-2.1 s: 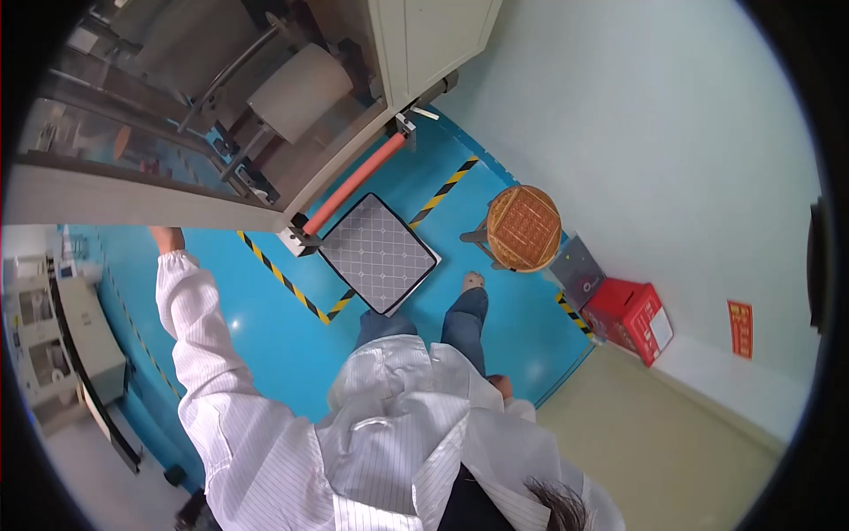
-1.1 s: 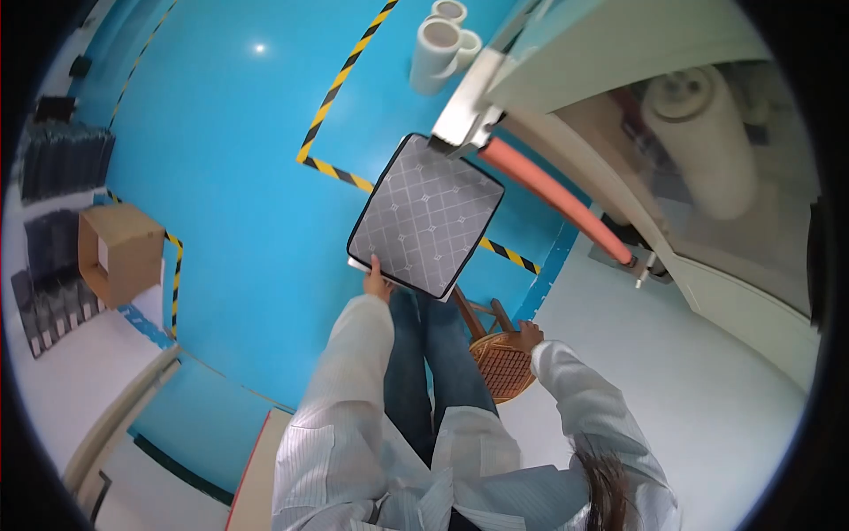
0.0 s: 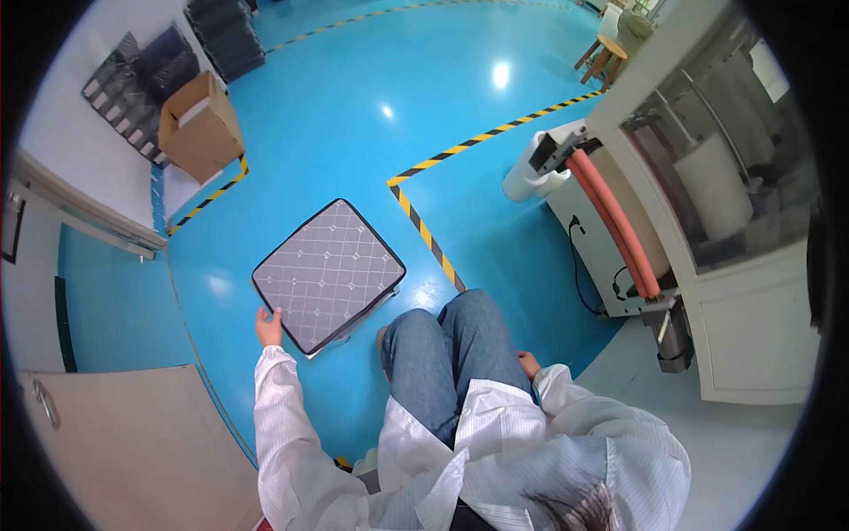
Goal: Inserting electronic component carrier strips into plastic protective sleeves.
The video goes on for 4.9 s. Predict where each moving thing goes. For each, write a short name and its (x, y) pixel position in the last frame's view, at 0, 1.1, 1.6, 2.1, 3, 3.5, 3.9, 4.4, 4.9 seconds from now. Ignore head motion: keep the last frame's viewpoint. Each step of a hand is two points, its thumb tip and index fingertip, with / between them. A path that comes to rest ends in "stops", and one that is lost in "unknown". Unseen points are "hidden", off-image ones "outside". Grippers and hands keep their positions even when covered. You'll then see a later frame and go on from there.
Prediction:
black printed carrier strip: hidden hidden hidden hidden (625, 271) (608, 273) (604, 275) (599, 280) (599, 288)
clear plastic protective film: hidden hidden hidden hidden hidden (592, 234) (585, 237) (582, 243) (579, 251)
left hand: (279, 307)/(261, 306) (436, 524)/outside unknown
right hand: (510, 354)/(507, 357) (557, 342)/(549, 339) (510, 343)/(502, 345) (515, 336)/(507, 334) (522, 349)/(514, 346) (515, 362)/(509, 360) (558, 346)/(548, 346) (604, 316)/(591, 321) (604, 310)/(595, 317)

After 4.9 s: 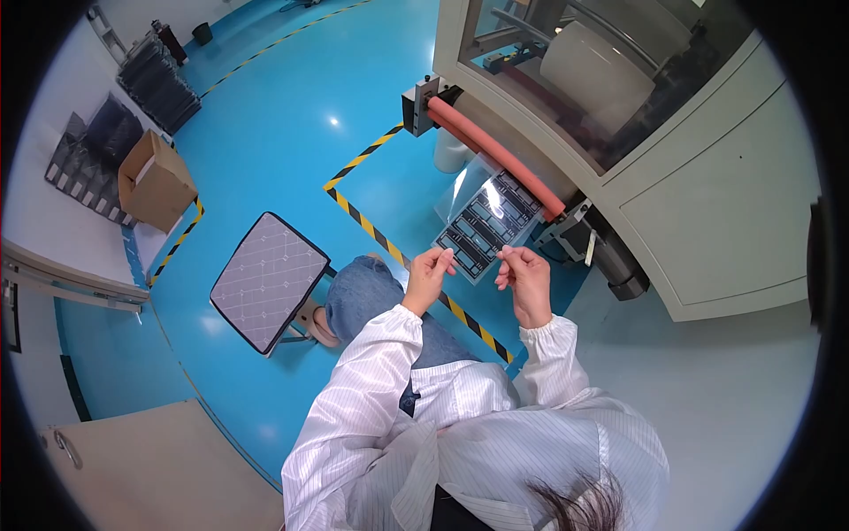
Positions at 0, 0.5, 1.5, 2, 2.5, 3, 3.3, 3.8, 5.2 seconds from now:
black printed carrier strip: (488, 224) (477, 233) (454, 254) (435, 273) (422, 288) (423, 300) (413, 311) (272, 281) (278, 292)
black printed carrier strip: hidden hidden hidden hidden (499, 199) (499, 199) (499, 199) (499, 199) (476, 233)
clear plastic protective film: (467, 195) (455, 204) (491, 204) (503, 214) (474, 225) (491, 221) (505, 227) (509, 229) (519, 255)
left hand: (449, 250)/(453, 265) (432, 261)/(437, 277) (424, 285)/(428, 302) (409, 301)/(413, 318) (392, 317)/(396, 333) (391, 333)/(398, 347) (381, 349)/(388, 362) (269, 320)/(285, 326) (421, 254)/(433, 269)
right hand: (507, 246)/(500, 257) (492, 281)/(497, 261) (543, 223)/(537, 226) (557, 243)/(551, 237) (496, 260)/(508, 225) (501, 250)/(500, 240) (535, 244)/(530, 237) (532, 255)/(530, 241) (554, 277)/(557, 258)

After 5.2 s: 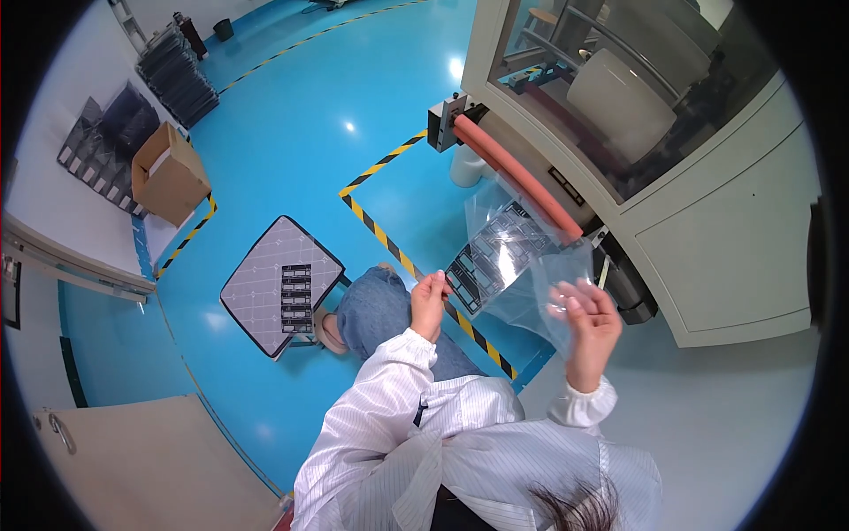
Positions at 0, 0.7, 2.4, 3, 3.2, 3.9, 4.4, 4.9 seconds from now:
black printed carrier strip: (497, 255) (475, 270) (349, 319) (289, 302) stops
black printed carrier strip: hidden hidden (531, 228) (531, 228) (531, 228) (521, 241) (501, 251) (488, 262)
clear plastic protective film: (537, 279) (544, 297) (562, 297) (532, 306) (534, 308) (543, 314) (570, 332) (538, 286)
left hand: (440, 270)/(450, 286) (419, 288)/(439, 292) (322, 342)/(336, 349) (282, 337)/(280, 339) (329, 287)/(327, 279) (448, 253)/(456, 271) (437, 263)/(446, 277) (419, 276)/(425, 293)
right hand: (570, 302)/(574, 284) (582, 323)/(589, 301) (615, 286)/(621, 313) (561, 356)/(571, 357) (565, 358)/(573, 358) (573, 349)/(580, 357) (621, 364)/(621, 369) (584, 318)/(594, 313)

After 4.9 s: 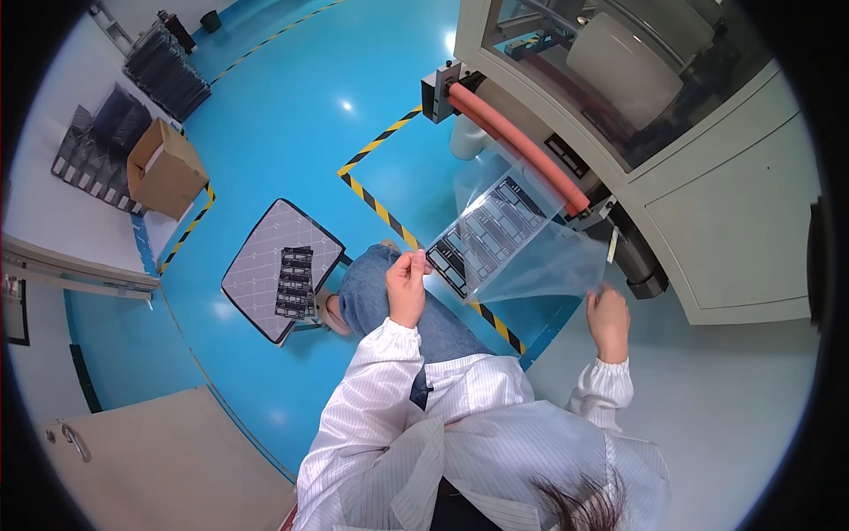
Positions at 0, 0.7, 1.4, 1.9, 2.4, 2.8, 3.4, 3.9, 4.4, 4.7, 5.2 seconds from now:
black printed carrier strip: (486, 236) (462, 259) (451, 271) (442, 280) (387, 306) (339, 307) (294, 364) (297, 377) (272, 410) (299, 365) (292, 288)
clear plastic protective film: (544, 259) (485, 246) (486, 253) (555, 243) (601, 280) (550, 292) (541, 306) (537, 309) (535, 320) (531, 320) (484, 346)
left hand: (418, 252)/(426, 270) (395, 270)/(405, 288) (394, 281)/(410, 293) (386, 295)/(401, 305) (346, 326)/(359, 330) (292, 340)/(303, 330) (287, 358)/(299, 353) (284, 364)/(298, 365) (249, 389)/(280, 387) (235, 367)/(258, 360) (277, 308)/(271, 311)
right hand: (592, 292)/(602, 287) (454, 297)/(484, 302) (505, 295)/(523, 313) (632, 250)/(643, 287) (716, 281)/(709, 280) (642, 312)/(644, 317) (621, 347)/(628, 341) (617, 352)/(624, 345) (617, 355)/(625, 344) (611, 359)/(620, 349) (547, 425)/(570, 406)

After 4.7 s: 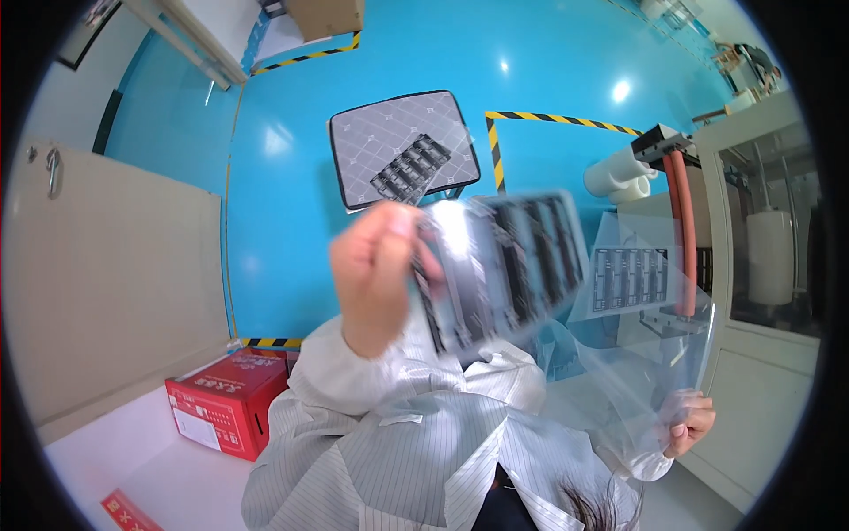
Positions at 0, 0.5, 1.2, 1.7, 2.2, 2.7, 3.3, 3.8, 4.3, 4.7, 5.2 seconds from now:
black printed carrier strip: (501, 269) (397, 173) (414, 166) stops
black printed carrier strip: (630, 279) (630, 279) (534, 265) (513, 266) (492, 267) (486, 276) (470, 283) (459, 280) (450, 277) (451, 265) (450, 269)
clear plastic protective film: (634, 365) (608, 361) (573, 325) (546, 295) (540, 287) (531, 279) (518, 280) (501, 279) stops
small white-handled knife: (678, 358) (678, 358) (678, 358) (678, 358) (683, 353) (671, 357) (625, 254) (605, 247) (590, 336) (634, 267) (613, 252)
left hand: (398, 210)/(429, 224) (369, 179)/(359, 176) (525, 238)/(535, 246) (504, 235)/(513, 245) (489, 234)/(496, 246) (465, 238)/(473, 250) (450, 244)/(457, 255) (425, 246)/(427, 263) (414, 241)/(415, 257) (415, 231)/(421, 240) (416, 233)/(422, 244)
right hand: (676, 430)/(668, 429) (611, 454)/(623, 449) (600, 411)/(602, 418) (665, 372)/(650, 347) (678, 361)/(669, 346) (661, 370)/(657, 351) (616, 284)/(627, 259) (600, 282)/(604, 257) (600, 362)/(597, 338) (639, 284)/(640, 268) (615, 259)/(611, 251)

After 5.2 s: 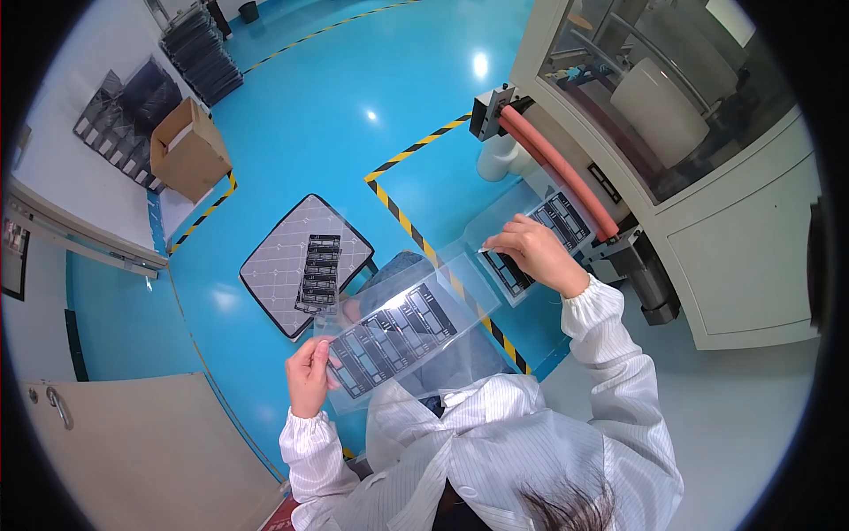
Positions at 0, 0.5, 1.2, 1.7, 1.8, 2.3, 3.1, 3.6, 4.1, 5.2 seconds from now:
black printed carrier strip: (390, 340) (389, 339) (387, 337) (402, 337) (404, 340) (392, 335) (407, 344) (409, 335) (411, 337) (418, 308)
small white-handled knife: (488, 248) (514, 230) (567, 197) (439, 301) (411, 307) (473, 273) (400, 311) (393, 318) (394, 321) (431, 310)
left hand: (323, 340)/(336, 343) (321, 338)/(332, 341) (319, 336)/(331, 339) (361, 346)/(367, 338) (369, 346)/(374, 338) (340, 344)/(350, 337) (370, 347)/(381, 334) (361, 338)/(380, 331) (362, 338)/(380, 340) (354, 305)/(363, 316)
right hand: (500, 250)/(492, 245) (534, 232)/(520, 226) (585, 216)/(572, 198) (439, 340)/(432, 314) (411, 352)/(409, 320) (477, 296)/(461, 288) (398, 343)/(393, 324) (405, 345)/(393, 342) (406, 347)/(398, 346) (435, 331)/(421, 320)

